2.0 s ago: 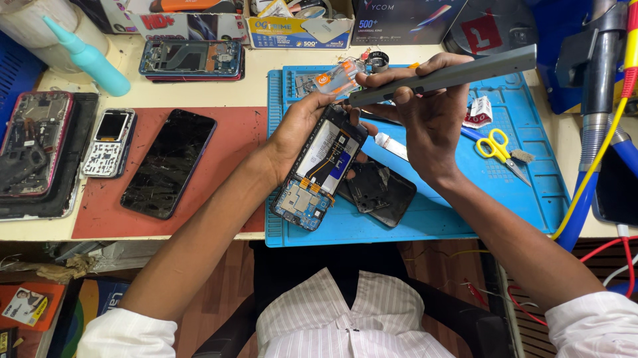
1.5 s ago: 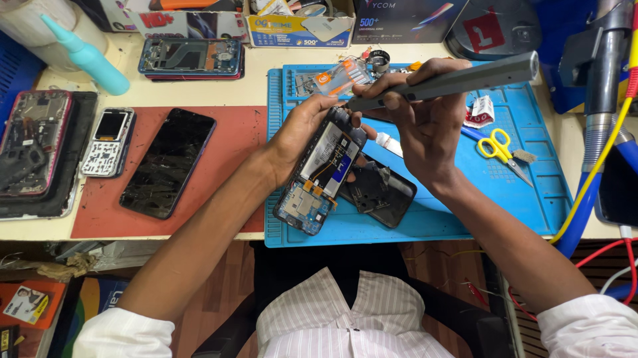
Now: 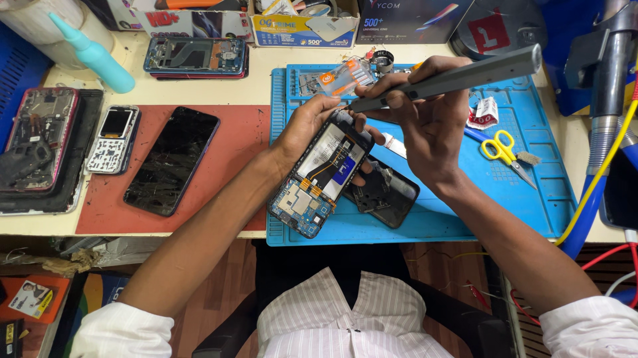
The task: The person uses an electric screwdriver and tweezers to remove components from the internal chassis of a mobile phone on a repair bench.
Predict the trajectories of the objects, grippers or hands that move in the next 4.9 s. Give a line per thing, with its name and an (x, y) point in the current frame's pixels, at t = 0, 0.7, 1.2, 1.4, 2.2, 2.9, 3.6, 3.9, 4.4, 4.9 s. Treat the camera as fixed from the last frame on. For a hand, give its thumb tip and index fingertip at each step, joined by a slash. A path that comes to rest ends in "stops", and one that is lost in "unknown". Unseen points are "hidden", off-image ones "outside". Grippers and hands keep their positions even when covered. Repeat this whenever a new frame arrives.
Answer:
grey electric screwdriver: (444, 81) (452, 70) (462, 53) (438, 59) (399, 164) stops
black tweezers: hidden (399, 123) (399, 123) (399, 123) (388, 114) (427, 74) (401, 105) (401, 108) (403, 113) (404, 112)
left hand: (334, 97)/(358, 128) (338, 96)/(362, 126) (336, 97)/(363, 125) (334, 95)/(361, 125) (338, 90)/(369, 126) stops
right hand: (394, 93)/(418, 80) (416, 80)/(432, 64) (452, 48)/(454, 28) (427, 73)/(427, 65) (389, 122)/(382, 108) (409, 78)/(414, 69) (382, 116)/(390, 103) (381, 116)/(390, 101) (385, 118)/(394, 111) (386, 116)/(397, 111)

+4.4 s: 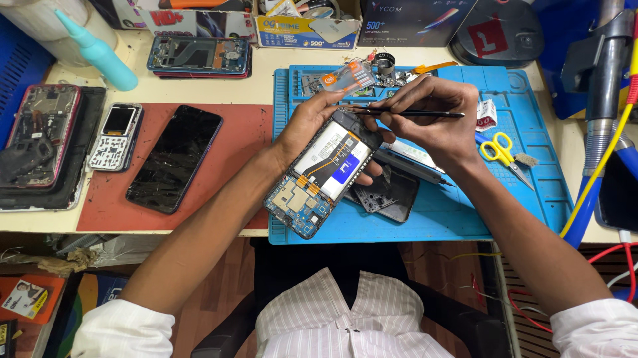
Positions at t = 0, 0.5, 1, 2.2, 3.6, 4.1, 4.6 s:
opened smartphone chassis with battery: (323, 173) (324, 174) (302, 147) (305, 146) (312, 157) (322, 170) (321, 170)
grey electric screwdriver: (404, 164) (404, 164) (404, 164) (404, 164) (430, 58) (441, 72) (443, 76)
black tweezers: (407, 112) (407, 112) (426, 109) (401, 119) (395, 133) stops
small black plastic speaker cover: (358, 127) (359, 128) (331, 100) (331, 96) (343, 109) (354, 124) (352, 124)
left hand: (336, 88)/(378, 124) (339, 90)/(374, 126) (292, 50)/(350, 88) (292, 47)/(352, 90) (327, 79)/(365, 110) (343, 92)/(374, 125) (341, 94)/(370, 126)
right hand: (387, 118)/(396, 111) (388, 116)/(399, 111) (403, 119)/(417, 115) (389, 127)/(391, 119) (427, 77)/(412, 58) (408, 87)/(430, 74) (405, 92)/(429, 79)

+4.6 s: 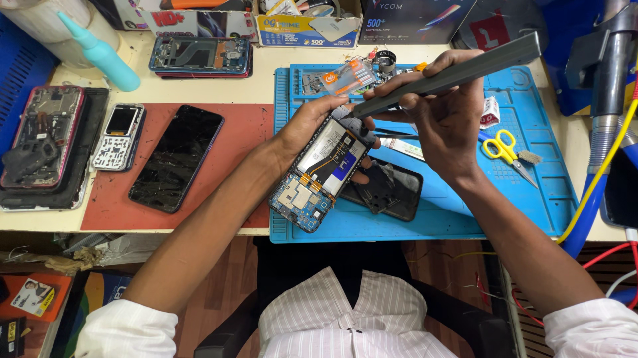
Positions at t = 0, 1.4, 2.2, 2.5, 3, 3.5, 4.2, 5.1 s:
grey electric screwdriver: (445, 78) (440, 81) (441, 83) (442, 84) (439, 83) (457, 70) (400, 127) (406, 124)
black tweezers: (399, 135) (399, 135) (399, 135) (399, 135) (399, 135) (399, 135) hidden (397, 92)
left hand: (343, 94)/(372, 126) (342, 94)/(369, 118) (343, 93)/(369, 130) (342, 92)/(370, 130) (341, 92)/(370, 127) (341, 90)/(361, 115) (343, 91)/(368, 124) (343, 92)/(370, 123)
right hand: (408, 93)/(432, 79) (391, 94)/(420, 77) (394, 94)/(421, 76) (394, 95)/(422, 78) (400, 95)/(427, 76) (420, 79)/(445, 64) (396, 142)/(406, 122) (404, 103)/(406, 79)

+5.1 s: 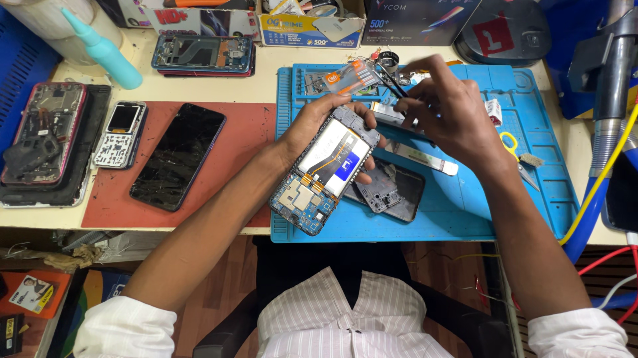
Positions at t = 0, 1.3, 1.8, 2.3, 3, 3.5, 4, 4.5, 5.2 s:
opened smartphone chassis with battery: (325, 171) (325, 174) (322, 169) (307, 145) (315, 149) (328, 156) (336, 158) stops
black tweezers: (401, 92) (398, 122) (400, 118) (395, 139) (408, 123) (421, 101) (417, 107) (440, 70) (438, 86)
small black plastic speaker cover: (357, 123) (360, 127) (356, 122) (334, 97) (343, 101) (350, 102) (348, 102) stops
left hand: (346, 91)/(373, 123) (349, 94)/(381, 120) (343, 88)/(372, 114) (317, 67)/(349, 91) (326, 68)/(358, 93) (361, 110)/(366, 94) (355, 117)/(365, 93) (356, 122)/(363, 100) (356, 123)/(361, 97)
right hand: (407, 103)/(410, 79) (382, 128)/(370, 115) (388, 125)/(378, 111) (395, 146)/(383, 140) (396, 137)/(383, 119) (425, 82)/(407, 71) (424, 109)/(406, 77) (419, 80)/(404, 76) (401, 96)/(410, 88)

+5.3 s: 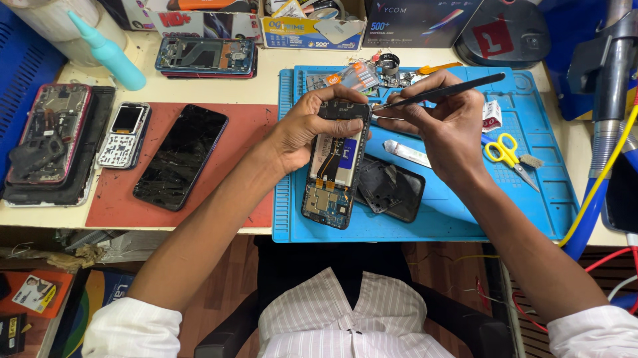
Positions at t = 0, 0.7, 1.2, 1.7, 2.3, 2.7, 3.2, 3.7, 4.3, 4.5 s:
black tweezers: (439, 92) (422, 98) (417, 98) (415, 95) hidden hidden hidden hidden hidden hidden
small black plastic speaker cover: (345, 110) (345, 115) (344, 112) (347, 116) (348, 116) (344, 114) (350, 116) (373, 122) (364, 143) (364, 142)
left hand: (359, 128)/(362, 103) (358, 132)/(363, 109) (360, 131)/(364, 106) (359, 138)/(365, 110) (361, 136)/(364, 111) (357, 129)/(355, 106) (334, 81)/(358, 103) (325, 70)/(359, 102) stops
right hand: (401, 102)/(410, 94) (400, 106)/(401, 100) (394, 107)/(391, 101) (406, 122)/(394, 90) (386, 116)/(378, 108) (361, 138)/(358, 117) (368, 131)/(367, 110) (375, 125)/(372, 112) (372, 143)/(379, 141) (373, 139)/(381, 136)

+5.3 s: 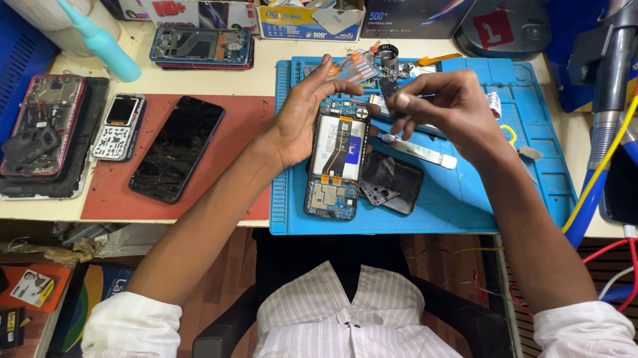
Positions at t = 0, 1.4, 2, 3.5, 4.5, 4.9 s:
opened smartphone chassis with battery: (338, 160) (338, 117) (390, 158) (368, 132) (370, 137) (369, 138)
left hand: (324, 57)/(361, 91) (294, 63)/(323, 41) (342, 68)/(407, 141) (376, 133)/(374, 96) (370, 130)/(372, 103) (364, 121)/(371, 107)
right hand: (399, 104)/(395, 106) (380, 138)/(364, 122) (421, 108)/(399, 114) (382, 115)/(386, 106) (377, 121)/(381, 109) (378, 122)/(378, 108)

